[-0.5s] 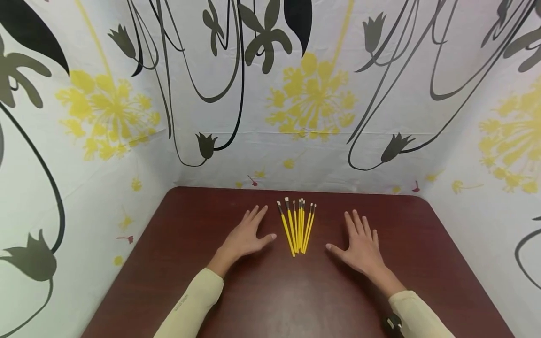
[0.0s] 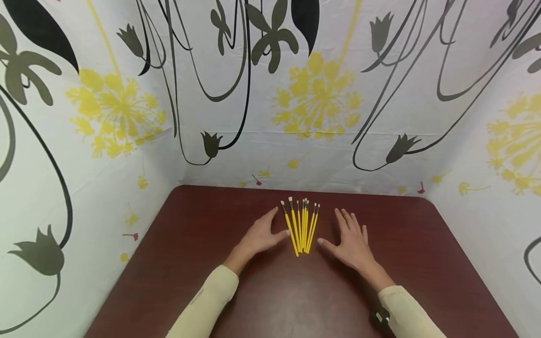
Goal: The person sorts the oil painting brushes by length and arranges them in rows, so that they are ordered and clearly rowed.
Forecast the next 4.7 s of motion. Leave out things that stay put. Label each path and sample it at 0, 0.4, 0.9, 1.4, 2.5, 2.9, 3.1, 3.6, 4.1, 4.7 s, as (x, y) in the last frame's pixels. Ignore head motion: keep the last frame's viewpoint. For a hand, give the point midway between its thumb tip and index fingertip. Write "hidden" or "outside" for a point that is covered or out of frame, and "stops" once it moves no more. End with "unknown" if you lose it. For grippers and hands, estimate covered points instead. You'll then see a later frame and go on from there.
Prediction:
yellow paintbrush with wide white bristles: (290, 229) (290, 229) (290, 229) (290, 227) (288, 228) (289, 229) (288, 229) (284, 225) (284, 217) (284, 215)
yellow paintbrush with wide white bristles: (295, 225) (295, 225) (295, 225) (295, 225) (295, 221) (295, 222) (295, 222) (294, 221) (291, 213) (289, 212)
left hand: (288, 219) (290, 210) (290, 206) (291, 214) (292, 217) (291, 218) (291, 218) (291, 216) (290, 208) (289, 205)
right hand: (333, 225) (319, 223) (309, 217) (302, 224) (300, 231) (301, 232) (300, 232) (299, 231) (298, 224) (297, 223)

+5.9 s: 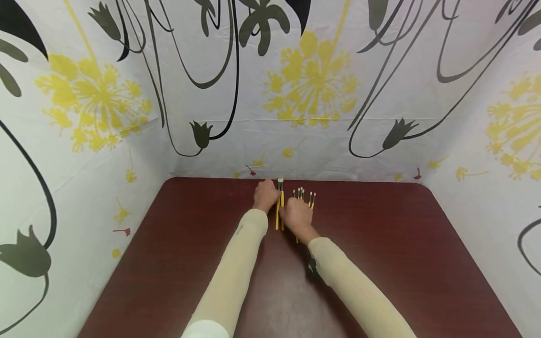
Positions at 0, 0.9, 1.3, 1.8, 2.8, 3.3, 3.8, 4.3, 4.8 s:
thin yellow paintbrush: (294, 194) (294, 194) (294, 194) (294, 194) (296, 221) (296, 222) (297, 224) (297, 226) (294, 229)
thin yellow paintbrush: (314, 201) (314, 201) (314, 201) (314, 201) (310, 222) (311, 223) (315, 225) (317, 228) (313, 231)
left hand: (282, 195) (283, 193) (284, 189) (300, 196) (300, 210) stops
right hand: (291, 212) (292, 213) (301, 209) (314, 210) (317, 216) (321, 219) stops

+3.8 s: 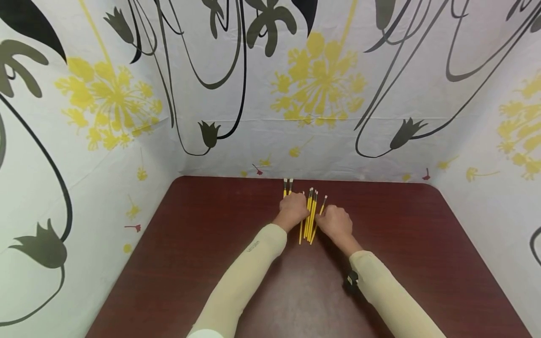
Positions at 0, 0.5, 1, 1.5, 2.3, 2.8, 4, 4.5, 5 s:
thin yellow paintbrush: (302, 220) (301, 221) (300, 221) (302, 221) (288, 242) (278, 258) (281, 267) stops
thin yellow paintbrush: (319, 221) (320, 223) (319, 224) (319, 225) (306, 245) (297, 258) (288, 268) stops
left hand: (310, 212) (310, 211) (309, 211) (307, 216) (293, 239) (283, 253) (283, 261) stops
right hand: (327, 220) (326, 221) (326, 222) (326, 226) (313, 243) (304, 255) (298, 268) (298, 269) (292, 267)

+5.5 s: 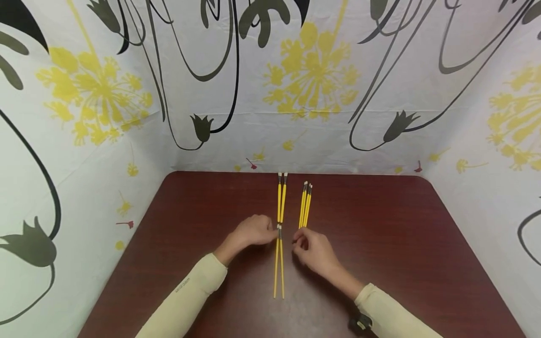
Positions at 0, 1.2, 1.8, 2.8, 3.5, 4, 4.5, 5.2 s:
left hand: (276, 236) (305, 202) (305, 205) (304, 206) (305, 207) (305, 207) (306, 207) (304, 214)
right hand: (299, 244) (315, 206) (314, 206) (318, 208) (318, 213) stops

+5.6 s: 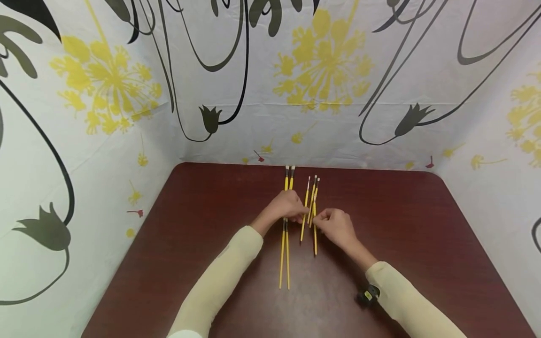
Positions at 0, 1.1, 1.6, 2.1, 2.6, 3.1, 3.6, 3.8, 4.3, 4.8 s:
thin yellow paintbrush: (305, 210) (290, 240) (290, 249) (291, 251) stops
thin yellow paintbrush: (314, 223) (302, 240) (302, 249) (299, 251) stops
left hand: (309, 216) (295, 246) (292, 253) (292, 251) (291, 250) (288, 249) (287, 241) (287, 234) (283, 214) (290, 200)
right hand: (321, 221) (308, 239) (307, 248) (306, 250) (305, 251) (304, 251) (303, 245) (306, 238) (319, 222) (328, 202)

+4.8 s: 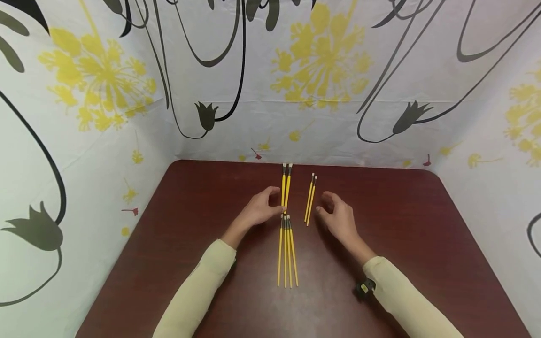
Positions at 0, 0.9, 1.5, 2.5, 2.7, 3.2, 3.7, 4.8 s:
left hand: (288, 198) (309, 186) (314, 187) (315, 188) (316, 189) stops
right hand: (325, 200) (328, 186) (323, 183) (322, 186) (323, 187) (322, 193) stops

